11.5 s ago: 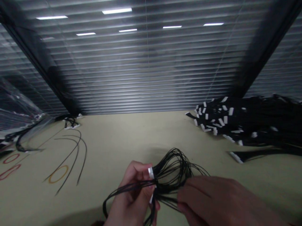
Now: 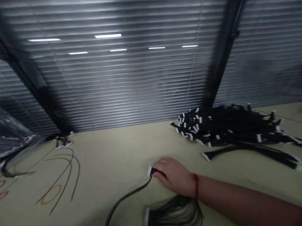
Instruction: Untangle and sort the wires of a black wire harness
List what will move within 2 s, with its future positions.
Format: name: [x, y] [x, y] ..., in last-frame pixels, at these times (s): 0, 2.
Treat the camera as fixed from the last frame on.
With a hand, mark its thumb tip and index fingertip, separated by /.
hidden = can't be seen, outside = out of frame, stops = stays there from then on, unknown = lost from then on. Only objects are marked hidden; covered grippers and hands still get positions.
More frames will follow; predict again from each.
black wire harness with white connectors: [165, 198] [164, 145]
right hand: [154, 176]/[156, 174] [186, 92]/[176, 93]

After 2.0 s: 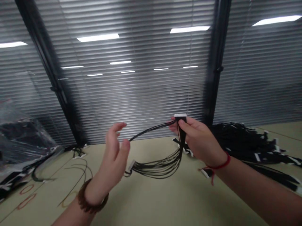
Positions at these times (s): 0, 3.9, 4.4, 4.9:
black wire harness with white connectors: [163, 157] [146, 140] [147, 144] hidden
left hand: [130, 140]/[128, 126] [145, 140]/[145, 138] [145, 144]/[145, 140] unknown
right hand: [177, 120]/[172, 119] [200, 176]/[193, 171] stops

